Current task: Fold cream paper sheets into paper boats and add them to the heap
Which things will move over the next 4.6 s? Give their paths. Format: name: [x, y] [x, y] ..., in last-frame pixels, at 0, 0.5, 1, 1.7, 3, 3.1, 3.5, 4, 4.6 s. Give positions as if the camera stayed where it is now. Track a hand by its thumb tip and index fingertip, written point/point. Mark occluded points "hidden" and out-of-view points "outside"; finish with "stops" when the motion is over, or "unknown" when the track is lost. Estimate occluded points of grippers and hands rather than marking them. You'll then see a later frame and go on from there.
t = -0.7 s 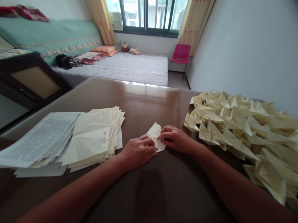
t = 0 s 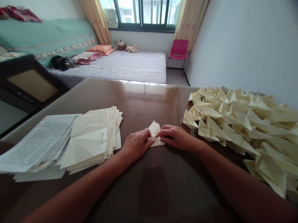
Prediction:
folded cream paper sheet: [155, 134] [155, 134] [154, 134] [157, 136] [160, 142] [161, 143] [160, 135] [158, 135] [154, 126]
left hand: [153, 140]/[149, 139] [154, 143]/[157, 138] [155, 150]/[159, 139] [151, 144]/[157, 140] [151, 143]/[153, 131] [150, 143]/[152, 134] [147, 138]/[149, 137] [150, 142]/[151, 142] [149, 133]/[148, 135]
right hand: [162, 140]/[156, 138] [161, 141]/[157, 143] [168, 153]/[166, 152] [161, 134]/[156, 122] [156, 139]/[153, 121] [157, 139]/[155, 119] [162, 134]/[159, 120] [158, 149]/[155, 143] [159, 143]/[159, 115]

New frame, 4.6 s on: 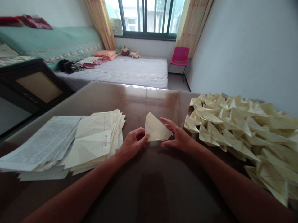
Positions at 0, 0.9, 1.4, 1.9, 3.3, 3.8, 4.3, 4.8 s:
folded cream paper sheet: [156, 129] [156, 145] [158, 140] stops
left hand: [151, 136]/[150, 138] [151, 136]/[152, 131] [158, 154]/[157, 142] [152, 146]/[156, 140] [153, 144]/[154, 145] [152, 140]/[152, 141] [151, 138]/[154, 134] [153, 146]/[159, 141]
right hand: [161, 146]/[161, 119] [161, 135]/[161, 135] [163, 144]/[160, 138] [163, 149]/[159, 139] [165, 141]/[159, 144] [169, 141]/[166, 141] [167, 136]/[167, 137] [166, 135]/[167, 134]

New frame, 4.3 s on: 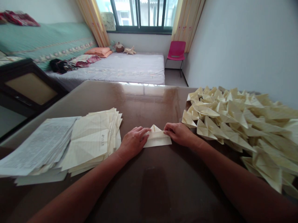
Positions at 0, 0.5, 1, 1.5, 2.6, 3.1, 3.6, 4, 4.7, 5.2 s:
folded cream paper sheet: [156, 137] [156, 136] [156, 136] [155, 136] [154, 129] [154, 131] stops
left hand: [148, 135]/[151, 131] [151, 143]/[158, 137] [150, 145]/[155, 137] [147, 141]/[149, 139] [147, 134]/[151, 128] [148, 139]/[149, 141] [146, 132]/[147, 132] [147, 133]/[147, 133] [147, 133]/[149, 130] [152, 145]/[158, 137]
right hand: [165, 132]/[165, 133] [164, 132]/[164, 130] [169, 144]/[165, 142] [160, 136]/[163, 131] [161, 131]/[161, 131] [165, 134]/[162, 137] [166, 132]/[165, 132] [170, 138]/[167, 135] [165, 135]/[167, 133] [164, 134]/[165, 133]

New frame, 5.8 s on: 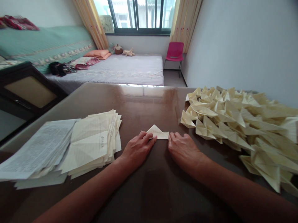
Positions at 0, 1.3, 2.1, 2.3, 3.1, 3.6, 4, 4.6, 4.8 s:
left hand: [151, 146]/[157, 138] [153, 142]/[155, 139] [154, 141]/[158, 135] [154, 140]/[160, 131] [153, 136]/[155, 125] [153, 138]/[158, 128] [148, 134]/[152, 128] [146, 134]/[146, 127] [147, 136]/[145, 127]
right hand: [172, 143]/[170, 144] [163, 139]/[165, 133] [164, 138]/[161, 138] [162, 131]/[162, 133] [163, 133]/[163, 134] [161, 136]/[161, 136] [167, 130]/[166, 133] [168, 132]/[172, 137] [167, 133]/[171, 133]

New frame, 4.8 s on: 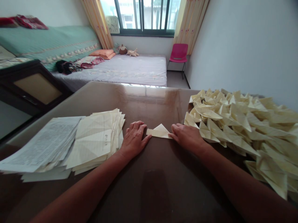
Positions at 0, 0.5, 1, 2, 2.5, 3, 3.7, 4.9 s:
folded cream paper sheet: [160, 132] [157, 132] [156, 134] [157, 135] [157, 135] [158, 135] [161, 135] [163, 137]
left hand: [150, 136]/[148, 127] [150, 136]/[147, 127] [147, 133]/[146, 137] [150, 136]/[148, 140] [148, 137]/[149, 135] [151, 141]/[148, 139] [152, 131]/[152, 134] [154, 133]/[148, 141]
right hand: [170, 134]/[174, 134] [162, 135]/[160, 135] [163, 138]/[162, 138] [161, 137]/[161, 137] [158, 137]/[158, 126] [158, 138]/[159, 125] [160, 136]/[163, 136] [161, 138]/[163, 138]

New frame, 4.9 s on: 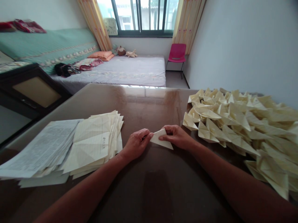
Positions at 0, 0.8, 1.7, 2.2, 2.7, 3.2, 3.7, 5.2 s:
folded cream paper sheet: [162, 139] [158, 141] [154, 138] [157, 142] [158, 139] stops
left hand: [152, 135]/[147, 142] [158, 143]/[154, 139] [154, 140]/[155, 132] [151, 139]/[153, 135] [149, 140]/[151, 141] [151, 144]/[154, 142] [153, 146]/[157, 142] [151, 135]/[155, 129]
right hand: [159, 140]/[162, 139] [156, 146]/[152, 133] [158, 142]/[152, 127] [160, 138]/[158, 130] [166, 138]/[162, 138] [168, 140]/[161, 140] [163, 137]/[156, 133] [160, 131]/[163, 133]

